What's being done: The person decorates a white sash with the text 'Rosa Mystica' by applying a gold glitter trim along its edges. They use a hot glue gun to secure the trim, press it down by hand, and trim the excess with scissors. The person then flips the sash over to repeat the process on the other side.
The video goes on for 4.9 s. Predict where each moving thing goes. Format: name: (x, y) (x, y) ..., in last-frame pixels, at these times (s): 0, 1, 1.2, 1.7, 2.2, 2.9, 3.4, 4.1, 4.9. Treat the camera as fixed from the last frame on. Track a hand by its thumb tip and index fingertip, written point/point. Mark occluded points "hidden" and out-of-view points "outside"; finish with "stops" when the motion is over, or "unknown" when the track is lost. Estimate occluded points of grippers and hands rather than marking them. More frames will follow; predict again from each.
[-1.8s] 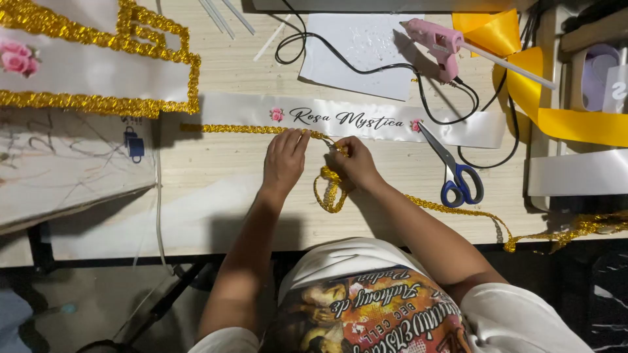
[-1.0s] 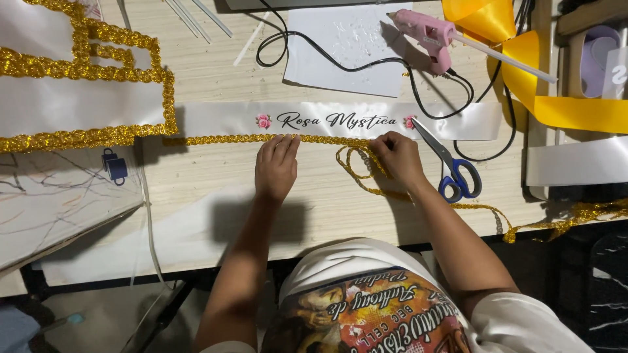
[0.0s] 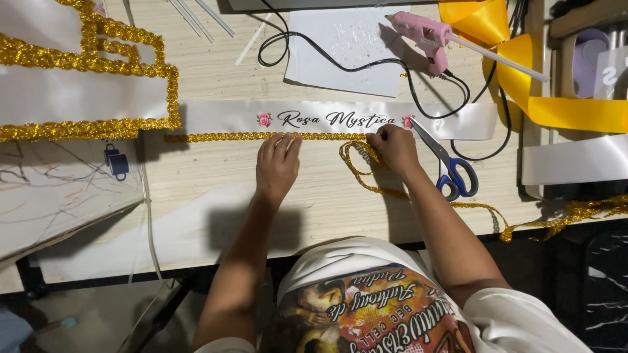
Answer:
gold glitter trim strand: (369, 140) (350, 141) (370, 140) stops
left hand: (292, 150)/(299, 136) (303, 155)/(306, 137) stops
right hand: (369, 136)/(377, 143) (365, 147)/(370, 136) (337, 160)/(330, 144) (341, 155)/(337, 144) (322, 163)/(316, 145) (351, 157)/(353, 146) (365, 159)/(361, 143) (317, 164)/(316, 149) (328, 161)/(328, 146)

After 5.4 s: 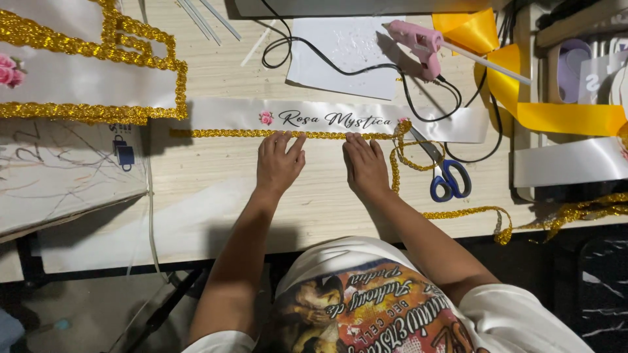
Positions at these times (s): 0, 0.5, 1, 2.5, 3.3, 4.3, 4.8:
left hand: (301, 151)/(303, 135) (301, 152)/(303, 135) (300, 151)/(303, 135) (299, 151)/(301, 134) (299, 151)/(302, 134) (281, 143)/(281, 131) (215, 130)/(195, 131)
right hand: (348, 155)/(347, 143) (361, 154)/(361, 141) (358, 152)/(355, 135) (336, 156)/(337, 133) (357, 156)/(357, 136) (345, 154)/(347, 152) (366, 144)/(365, 143)

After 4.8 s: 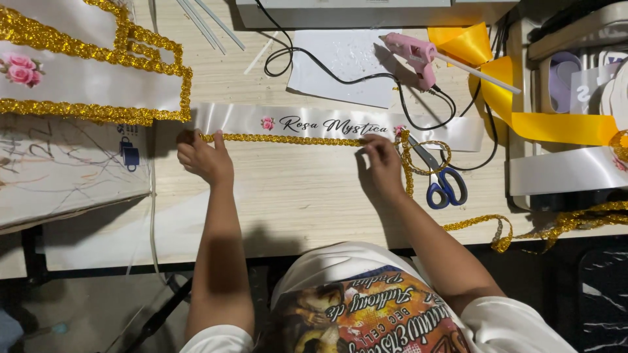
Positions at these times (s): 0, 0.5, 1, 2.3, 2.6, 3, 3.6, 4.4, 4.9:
white Rosa Mystica sash: (331, 126) (306, 120) (293, 120) stops
gold glitter trim strand: (367, 143) (347, 141) (334, 141) (351, 140) (318, 175) (296, 182) (318, 144) (318, 139) (317, 138)
pink hot glue gun: (413, 52) (413, 52) (413, 52) (413, 52) (413, 52) (413, 52) (413, 52) (411, 49) (395, 33)
left hand: (220, 133)/(200, 134) (168, 125)/(147, 117) (187, 147)/(168, 149) (338, 148)/(335, 153) (319, 143)/(319, 140) (290, 146)/(276, 144) (317, 145)/(315, 137) stops
right hand: (366, 150)/(365, 149) (362, 148)/(367, 137) (350, 144)/(349, 137) (365, 167)/(361, 161) (324, 187)/(323, 178) (317, 205)/(315, 197) (318, 175)/(315, 155) (424, 74)/(435, 56) (402, 51)/(410, 50)

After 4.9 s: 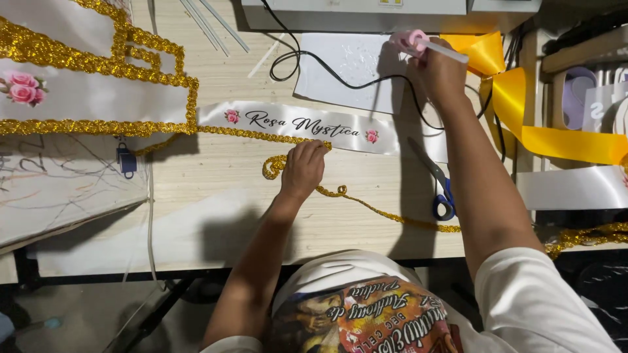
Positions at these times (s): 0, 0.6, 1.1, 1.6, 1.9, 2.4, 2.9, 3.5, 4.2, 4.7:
pink hot glue gun: (412, 43) (363, 121) (354, 123) (352, 123) (356, 124) (370, 127) (388, 129) (403, 131) (411, 141) (453, 67)
right hand: (415, 58)/(424, 57) (372, 134)/(369, 124) (360, 134)/(366, 127) (358, 135)/(365, 127) (363, 136)/(369, 129) (379, 138)/(382, 133) (398, 141)/(402, 136) (411, 143)/(414, 137) (417, 153)/(425, 144) (447, 84)/(450, 74)

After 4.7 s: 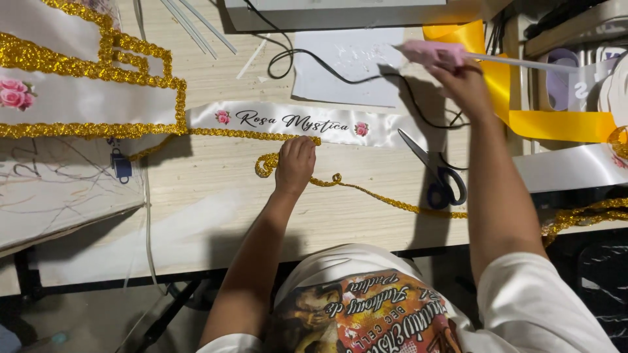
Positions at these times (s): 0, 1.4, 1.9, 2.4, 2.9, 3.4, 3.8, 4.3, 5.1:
gold glitter trim strand: (316, 142) (299, 150) (297, 154) (331, 165) (349, 149) (377, 146) (377, 141) stops
pink hot glue gun: (436, 55) (404, 43) stops
blue-handled scissors: (435, 171) (432, 159) (451, 165) stops
left hand: (314, 148)/(312, 143) (293, 175)/(287, 168) (291, 182)/(275, 169) (328, 188)/(326, 178) (321, 148)/(328, 135) (321, 147)/(326, 135) (321, 147)/(326, 135) (320, 148)/(326, 135) (317, 151)/(336, 137)
right hand: (432, 72)/(435, 62) (419, 155)/(428, 147) (370, 162)/(370, 152) (333, 152)/(325, 163) (350, 151)/(350, 154) (387, 148)/(390, 150) (388, 142)/(395, 150) (385, 141)/(394, 148) (401, 146)/(401, 137)

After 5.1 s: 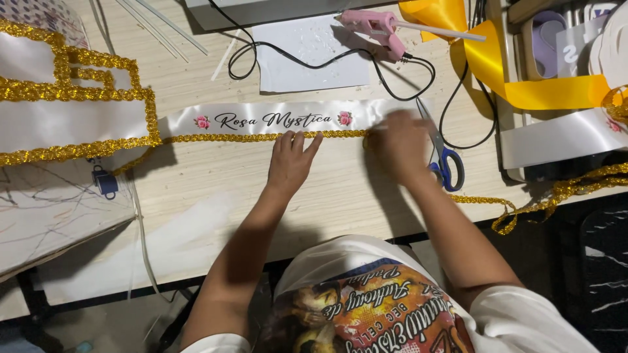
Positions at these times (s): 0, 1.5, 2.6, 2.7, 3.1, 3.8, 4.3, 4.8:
left hand: (302, 150)/(319, 133) (306, 154)/(306, 142) (306, 158)/(313, 143) (307, 158)/(313, 143) (306, 158)/(312, 144) (281, 145)/(283, 137) (308, 152)/(309, 138) (309, 152)/(310, 139)
right hand: (389, 134)/(388, 125) (362, 154)/(361, 138) (326, 165)/(323, 144) (327, 162)/(324, 144) (347, 161)/(344, 144) (353, 155)/(351, 142) (360, 154)/(357, 141) (366, 156)/(364, 139)

